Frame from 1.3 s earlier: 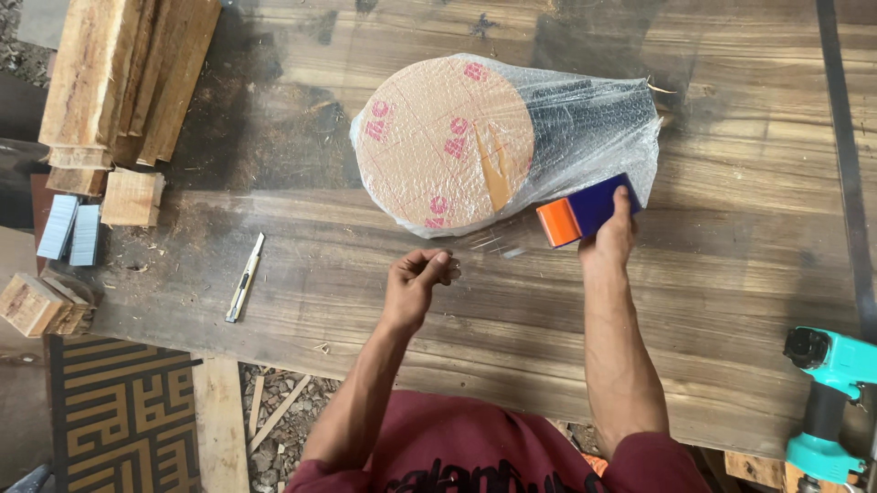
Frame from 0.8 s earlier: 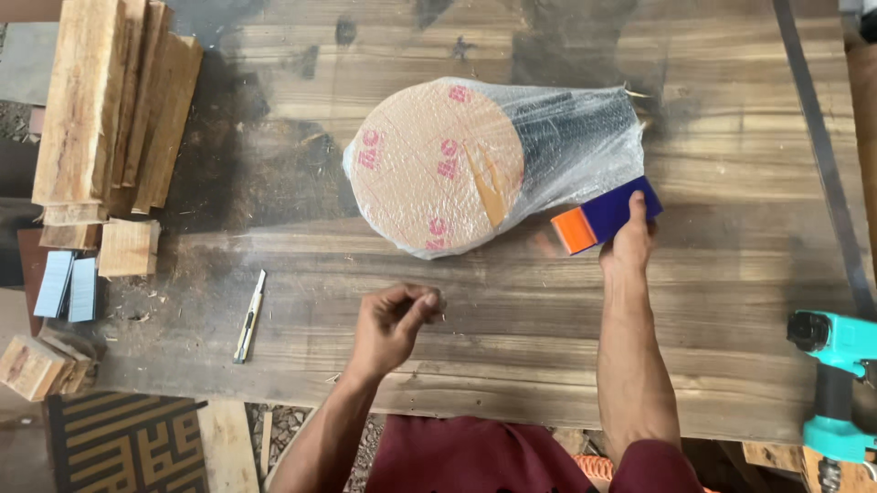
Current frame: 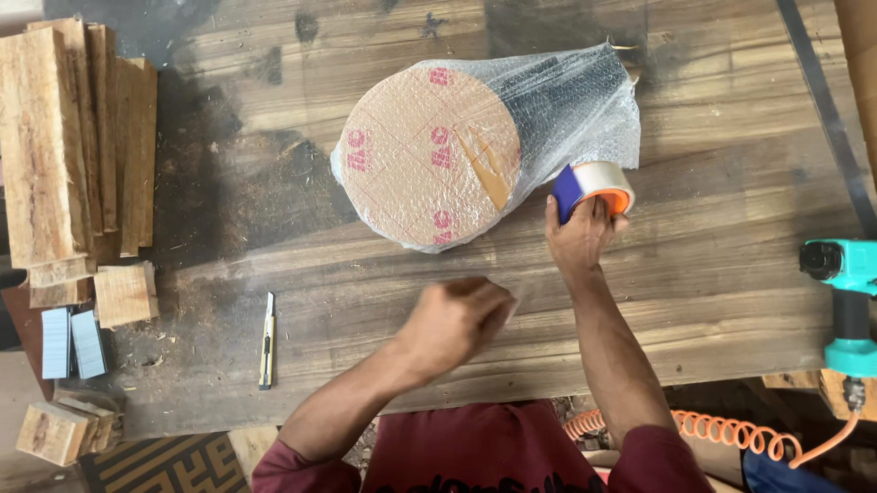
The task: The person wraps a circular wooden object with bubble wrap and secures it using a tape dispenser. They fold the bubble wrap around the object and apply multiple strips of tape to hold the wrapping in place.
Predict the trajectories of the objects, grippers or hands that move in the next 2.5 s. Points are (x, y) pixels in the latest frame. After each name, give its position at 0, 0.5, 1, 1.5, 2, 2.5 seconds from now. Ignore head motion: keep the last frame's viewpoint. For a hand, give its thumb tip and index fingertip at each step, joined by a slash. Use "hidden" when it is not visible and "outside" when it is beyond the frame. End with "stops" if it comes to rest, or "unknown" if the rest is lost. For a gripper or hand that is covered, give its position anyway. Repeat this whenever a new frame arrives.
blue and orange tape dispenser: (592, 190) (569, 264) (555, 259) stops
strip of clear tape: (511, 304) (422, 262) (407, 270) (414, 248) (455, 187) (471, 173)
left hand: (499, 305)/(502, 307) (413, 265)/(411, 265) (396, 270)/(387, 273) (415, 228)/(411, 230) (431, 134)/(432, 132) (447, 125)/(457, 121)
right hand: (555, 200)/(576, 209) (544, 260)/(560, 251) (419, 282)/(412, 228) (424, 282)/(402, 230) (472, 256)/(472, 251) (488, 233)/(492, 231)

